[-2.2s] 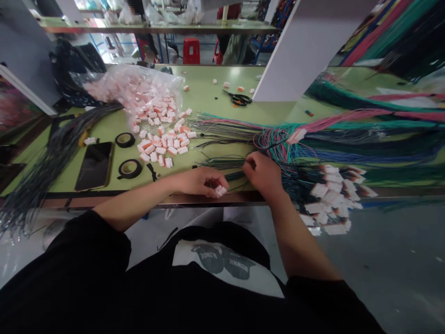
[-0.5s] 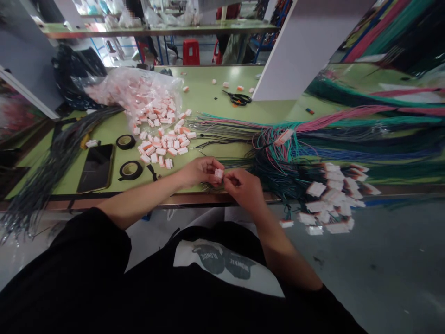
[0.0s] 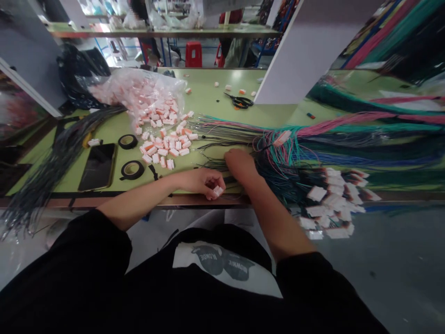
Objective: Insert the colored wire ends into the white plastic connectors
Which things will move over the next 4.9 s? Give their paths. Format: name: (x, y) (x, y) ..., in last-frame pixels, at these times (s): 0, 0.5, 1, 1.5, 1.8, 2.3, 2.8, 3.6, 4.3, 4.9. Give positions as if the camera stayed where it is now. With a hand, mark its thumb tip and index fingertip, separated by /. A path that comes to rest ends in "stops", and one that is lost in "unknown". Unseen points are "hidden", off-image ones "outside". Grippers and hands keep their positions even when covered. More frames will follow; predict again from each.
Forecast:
white plastic connector: (218, 191) (216, 174) (215, 167) (216, 167) (216, 169) (217, 168) (218, 176) (213, 163) stops
black wire: (224, 158) (224, 150) (225, 168) (224, 170) (222, 171) (223, 170) hidden hidden hidden hidden
black wire: hidden hidden hidden hidden hidden hidden (227, 145) (216, 152) (224, 156) (220, 161)
left hand: (215, 198)/(221, 190) (221, 182)/(220, 172) (219, 173)/(217, 161) (222, 173)/(217, 163) (222, 177)/(218, 166) (221, 175)/(216, 165) (221, 182)/(221, 173) (218, 168)/(215, 159) stops
right hand: (231, 157)/(228, 160) (228, 153)/(225, 153) (229, 168)/(226, 172) (228, 172)/(225, 175) (222, 171)/(222, 176) (224, 171)/(223, 175) (229, 147)/(223, 150) (220, 151)/(216, 153) (228, 157)/(226, 159) (223, 161)/(221, 164)

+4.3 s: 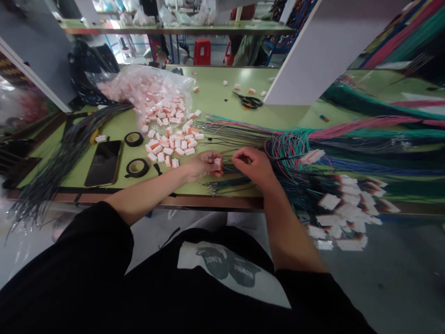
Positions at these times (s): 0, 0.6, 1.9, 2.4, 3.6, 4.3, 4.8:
gray wire: hidden hidden hidden (228, 138) (226, 159) stops

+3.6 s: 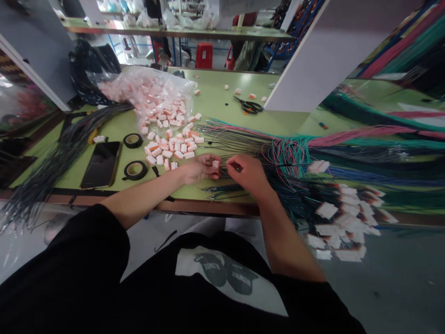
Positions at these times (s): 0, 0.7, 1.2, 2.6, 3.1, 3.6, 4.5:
gray wire: hidden hidden hidden (246, 128) (226, 156) (231, 163) (223, 166)
right hand: (229, 165)/(226, 169) (223, 168)/(221, 172) (224, 166)/(221, 171) (251, 129)/(247, 129) (226, 157)/(223, 160) (235, 163)/(233, 168) (225, 167)/(222, 170)

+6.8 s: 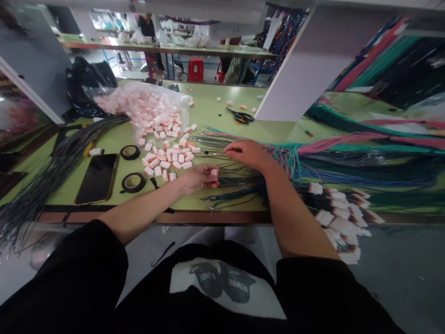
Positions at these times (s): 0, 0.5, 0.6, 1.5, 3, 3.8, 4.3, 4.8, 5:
pink wire: (224, 151) (225, 157) (223, 161) (222, 171) hidden hidden hidden hidden hidden
teal wire: hidden hidden hidden hidden (265, 141) (251, 131) (230, 144) (223, 167) (223, 168)
right hand: (228, 152)/(224, 153) (228, 158)/(225, 161) (226, 163)/(223, 166) (223, 172)/(222, 176) (266, 140)/(265, 140) (254, 132)/(250, 133) (233, 144)/(231, 145) (226, 168)/(222, 170) (226, 170)/(222, 172)

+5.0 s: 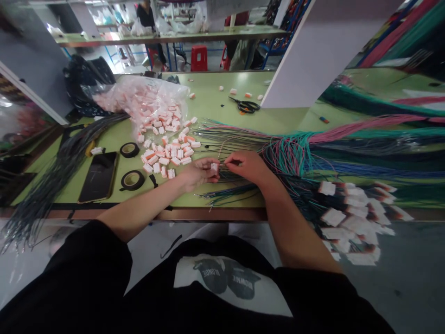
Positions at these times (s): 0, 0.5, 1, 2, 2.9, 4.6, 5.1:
white plastic connector: (214, 167) (214, 167) (214, 167) (212, 162) (245, 127) hidden (260, 130)
black tape roll: (132, 180) (132, 180) (132, 180) (132, 180) (132, 180) hidden (175, 172)
left hand: (218, 172)/(219, 163) (220, 172)/(218, 163) (219, 171)/(217, 163) (218, 168)/(219, 158) (256, 141)/(261, 150) unknown
right hand: (227, 164)/(223, 166) (226, 164)/(224, 167) (222, 163)/(218, 166) (218, 172)/(216, 163) (254, 156)/(249, 155) unknown

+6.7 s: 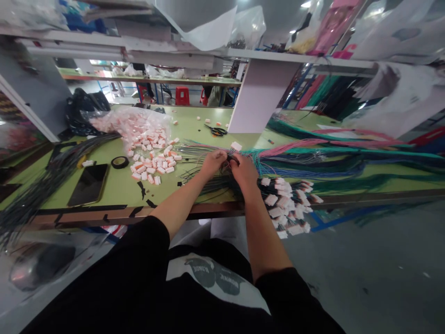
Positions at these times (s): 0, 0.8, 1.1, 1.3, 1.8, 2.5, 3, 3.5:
white plastic connector: (236, 147) (229, 147) (240, 145) (242, 146) (231, 144) (210, 141) (251, 148) (262, 170)
black tape roll: (232, 160) (217, 149) (221, 147) (235, 167) (229, 163) hidden hidden hidden
left hand: (226, 156)/(225, 159) (227, 158)/(222, 158) (232, 157)/(227, 155) (233, 156)/(230, 157) (224, 154)/(228, 156) (214, 151)/(215, 156) (239, 158)/(242, 159) (261, 179)/(265, 178)
right hand: (232, 160)/(229, 157) (225, 157)/(221, 159) (231, 146)/(227, 149) (233, 148)/(234, 149) (226, 154)/(223, 157) (210, 180)/(209, 183) (265, 198)/(251, 196) (221, 207)/(214, 202)

